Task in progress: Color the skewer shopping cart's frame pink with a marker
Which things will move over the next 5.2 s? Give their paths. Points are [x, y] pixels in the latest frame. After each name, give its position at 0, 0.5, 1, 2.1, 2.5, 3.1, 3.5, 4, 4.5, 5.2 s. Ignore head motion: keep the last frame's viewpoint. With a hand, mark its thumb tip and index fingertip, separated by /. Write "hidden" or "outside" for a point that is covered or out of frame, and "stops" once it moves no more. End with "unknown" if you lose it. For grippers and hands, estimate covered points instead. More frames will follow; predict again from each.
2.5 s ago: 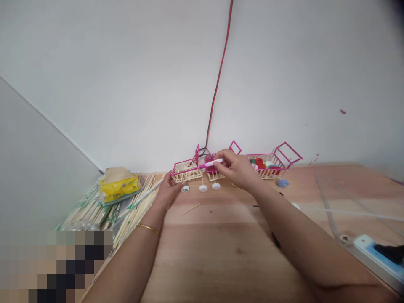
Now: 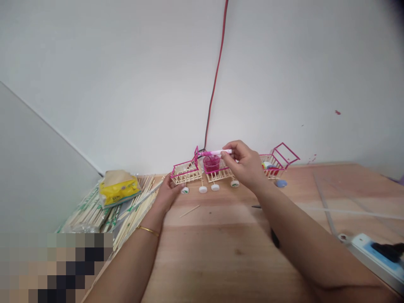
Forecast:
white and pink marker: [218, 152] [216, 156] [212, 162] [213, 164] [211, 166] [213, 157] [208, 158] stops
right hand: [223, 154]/[224, 152] [221, 157]/[221, 156] [216, 163]/[215, 162] [214, 166]/[215, 165] [214, 168]/[213, 166] [216, 160]/[214, 158] [210, 160]/[208, 159] stops

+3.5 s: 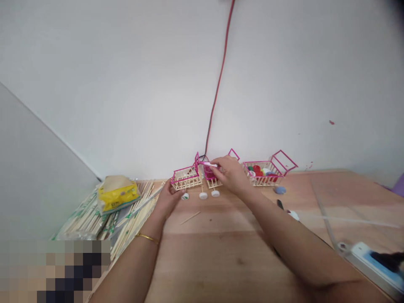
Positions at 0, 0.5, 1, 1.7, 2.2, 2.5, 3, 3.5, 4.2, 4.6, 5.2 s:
white and pink marker: [209, 164] [210, 165] [209, 166] [210, 165] [211, 166] [211, 167] [210, 168] [209, 167] [209, 169] [217, 161] [216, 170]
right hand: [211, 167]/[209, 166] [210, 168]/[210, 166] [209, 170]/[209, 167] [211, 168]/[211, 165] [210, 169]/[211, 166] [210, 171]/[211, 167] [209, 171]/[211, 168] [210, 170]/[210, 167] [208, 170]/[209, 168] [219, 163]/[219, 161] [219, 168]/[215, 164]

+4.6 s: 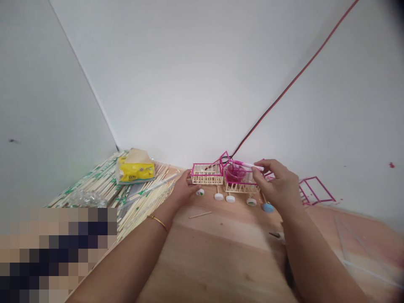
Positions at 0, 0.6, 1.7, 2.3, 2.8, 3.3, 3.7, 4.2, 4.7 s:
white and pink marker: [249, 165] [242, 174] stops
short bamboo stick piece: [200, 215] [200, 215] [200, 215] [200, 215] [200, 215] [200, 215] [200, 215] [215, 215] [221, 241]
left hand: [203, 187]/[197, 172] [204, 186]/[198, 172] [203, 193]/[188, 166] [205, 192]/[187, 163] [206, 193]/[189, 164] [198, 183]/[187, 161] [200, 178]/[191, 188] [213, 217]/[210, 221] [222, 234]/[218, 232]
right hand: [254, 169]/[254, 167] [248, 173]/[243, 168] [248, 234]/[243, 233] [234, 252]/[227, 251] [233, 252]/[226, 250] [235, 257]/[229, 257] [236, 255]/[229, 254] [238, 246]/[229, 237] [236, 246]/[227, 229]

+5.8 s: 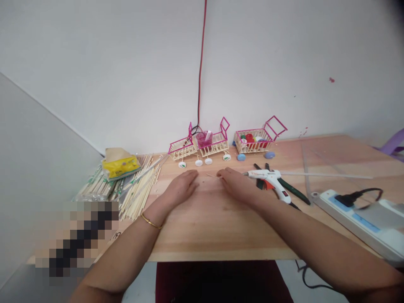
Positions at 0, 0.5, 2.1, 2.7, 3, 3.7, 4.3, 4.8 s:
short bamboo stick piece: [219, 175] [216, 177] [214, 177] [215, 177] [215, 177] [219, 160] stops
yellow tissue pack: [121, 164] [121, 164] [121, 164] [121, 164] [119, 158] [103, 153] [100, 158] [100, 158]
left hand: [199, 184]/[201, 175] [212, 207]/[204, 179] unknown
right hand: [223, 178]/[218, 177] [226, 183]/[222, 182] [226, 184]/[222, 183] [227, 184]/[222, 183] [228, 183]/[223, 183] [225, 168]/[217, 163] [220, 174]/[210, 166] [220, 174]/[212, 165]

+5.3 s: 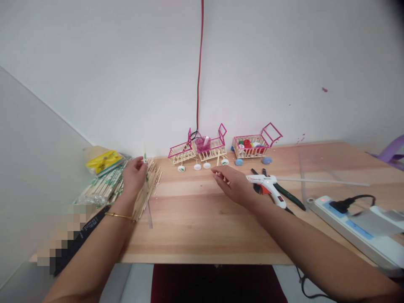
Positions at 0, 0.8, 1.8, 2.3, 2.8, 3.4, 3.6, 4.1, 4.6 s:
chopstick pair in green-printed wrapper: [145, 165] [207, 179] [217, 184] [214, 184] [216, 180] [125, 174] hidden hidden hidden
bunch of bamboo sticks: hidden hidden hidden hidden hidden [144, 190] [146, 185] [144, 187] [170, 181]
clear plastic ruler: [149, 212] [149, 212] [173, 198] hidden hidden hidden hidden hidden hidden
left hand: [147, 164]/[145, 159] [207, 186]/[209, 193] [175, 181]/[169, 182] [141, 185]/[143, 182] [189, 189]/[190, 188] [124, 187]/[126, 188] [145, 191]/[140, 197] [140, 186]/[141, 189] [178, 181]/[177, 184]
right hand: [216, 177]/[211, 171] [215, 185]/[212, 181] [216, 179]/[216, 186] [210, 187]/[215, 194] [209, 182]/[212, 187] [210, 187]/[208, 183] [211, 186]/[209, 183] [212, 188]/[210, 187] [210, 187]/[209, 187]

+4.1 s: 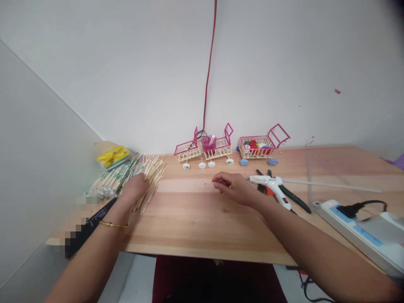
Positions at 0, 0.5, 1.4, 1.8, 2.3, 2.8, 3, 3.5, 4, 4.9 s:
bunch of bamboo sticks: [150, 181] [176, 176] [173, 176] [160, 177] [162, 195] stops
single bamboo stick: hidden hidden [217, 175] [220, 172] [219, 172] [211, 180] [209, 184] [212, 180] [210, 179] [200, 169]
single bamboo stick: hidden hidden hidden hidden hidden [202, 168] [201, 166] [211, 180] [208, 179] [199, 169]
left hand: [147, 180]/[147, 184] [184, 176]/[182, 180] [166, 183]/[168, 185] [153, 183]/[153, 187] [154, 170]/[152, 180] [206, 174]/[209, 179] [206, 175]/[207, 184] [211, 187]/[211, 189] [211, 188]/[211, 191] [209, 183]/[209, 185]
right hand: [216, 186]/[214, 185] [215, 184]/[214, 184] [216, 182]/[217, 184] [217, 181]/[220, 183] [217, 180]/[220, 183] [211, 189]/[211, 192] [209, 191]/[210, 195] [208, 194]/[210, 198] [211, 197]/[208, 198] [210, 196]/[208, 191]

